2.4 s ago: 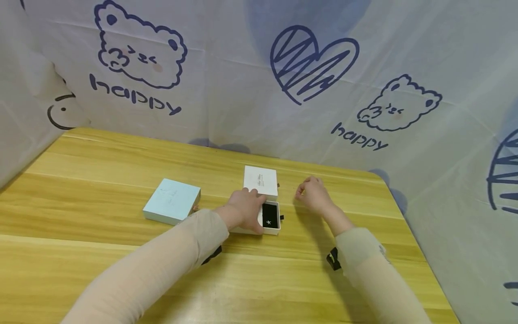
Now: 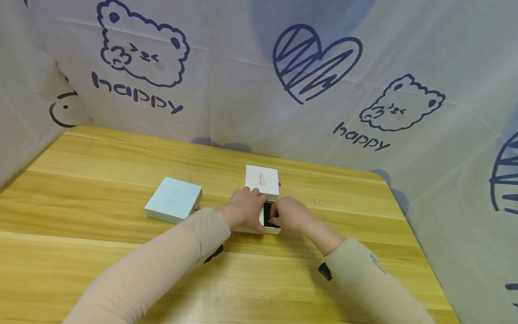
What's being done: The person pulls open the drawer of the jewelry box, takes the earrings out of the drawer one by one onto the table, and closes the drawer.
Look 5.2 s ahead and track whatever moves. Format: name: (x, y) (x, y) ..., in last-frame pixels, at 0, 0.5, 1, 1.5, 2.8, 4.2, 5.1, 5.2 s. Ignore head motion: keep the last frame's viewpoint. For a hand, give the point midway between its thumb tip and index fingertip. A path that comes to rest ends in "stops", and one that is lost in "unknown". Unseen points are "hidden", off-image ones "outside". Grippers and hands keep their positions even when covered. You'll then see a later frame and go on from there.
small star stud earring: (270, 221) (270, 221) (270, 220) (273, 211) (302, 200) hidden hidden hidden
left hand: (263, 213) (263, 212) (262, 213) (263, 212) (262, 213) (263, 212) (247, 214) (248, 214)
right hand: (270, 219) (270, 220) (270, 219) (274, 210) (300, 200) (274, 208) (271, 212) (271, 212)

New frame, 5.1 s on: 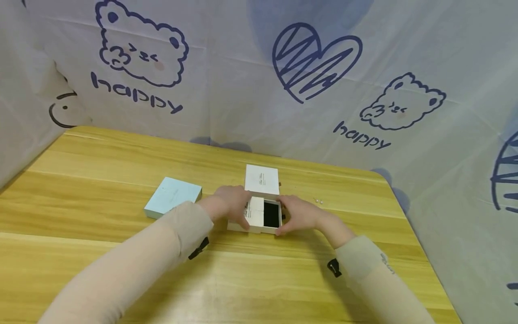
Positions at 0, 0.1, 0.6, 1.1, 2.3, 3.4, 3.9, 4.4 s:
left hand: (247, 214) (248, 213) (249, 211) (249, 211) (256, 212) (259, 211) (258, 207) (259, 206)
right hand: (271, 212) (271, 212) (268, 213) (266, 212) (265, 211) (257, 209) (266, 209) (267, 207)

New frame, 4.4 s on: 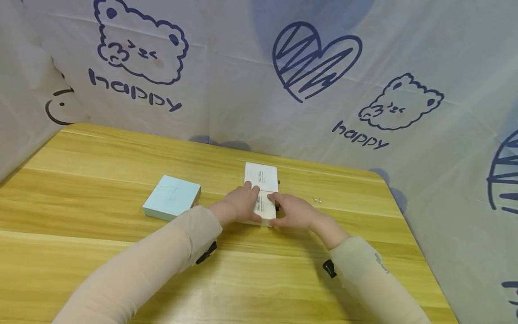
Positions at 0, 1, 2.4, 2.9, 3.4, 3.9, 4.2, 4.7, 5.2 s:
light blue jewelry box with drawer: (172, 197) (176, 201) (205, 223) (211, 225) (211, 225) (213, 224) (212, 222) (210, 219) (208, 218)
left hand: (258, 205) (186, 201) (216, 224) (221, 226) (221, 225) (221, 223) (218, 221) (212, 218) (206, 216)
right hand: (266, 206) (268, 201) (233, 226) (235, 225) (238, 225) (242, 224) (245, 224) (247, 221) (249, 220)

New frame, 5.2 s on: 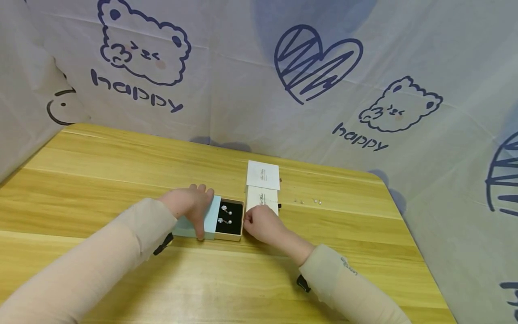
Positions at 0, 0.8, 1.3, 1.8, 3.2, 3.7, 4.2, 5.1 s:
flower and pearl drop earring: (227, 210) (227, 210) (227, 210) (227, 210) (229, 211) (269, 193) (304, 197) (314, 205)
left hand: (207, 216) (220, 215) (221, 214) (221, 216) (220, 217) (222, 214) stops
right hand: (250, 221) (248, 222) (245, 211) (230, 209) (232, 207) (269, 191) (303, 193) (312, 202)

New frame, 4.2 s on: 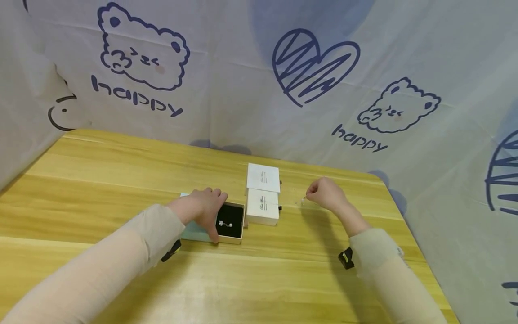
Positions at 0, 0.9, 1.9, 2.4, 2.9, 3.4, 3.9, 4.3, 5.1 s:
flower and pearl drop earring: (303, 199) (314, 206) (316, 208) stops
flower and pearl drop earring: (226, 224) (226, 224) (226, 224) (226, 224) (226, 224) (225, 223) (240, 215) (279, 198) (308, 208)
right hand: (303, 195) (312, 204) (298, 196) (236, 217) (228, 224) (229, 222) (242, 211) (278, 198) (306, 204)

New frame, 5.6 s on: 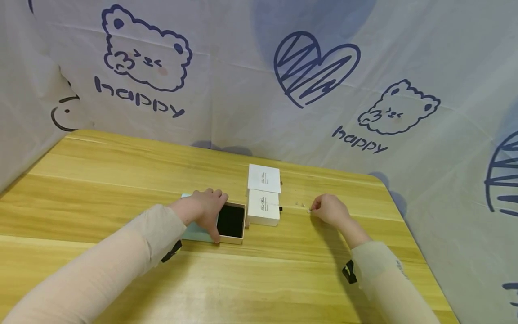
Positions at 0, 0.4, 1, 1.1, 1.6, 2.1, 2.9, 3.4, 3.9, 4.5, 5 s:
light blue jewelry box with drawer: (210, 221) (210, 221) (210, 221) (210, 221) (210, 221) (208, 218) (213, 208) (212, 208) stops
right hand: (308, 209) (310, 210) (293, 198) (278, 199) (236, 217) (236, 216) (237, 207) (234, 205) (231, 204) (234, 204) (234, 208)

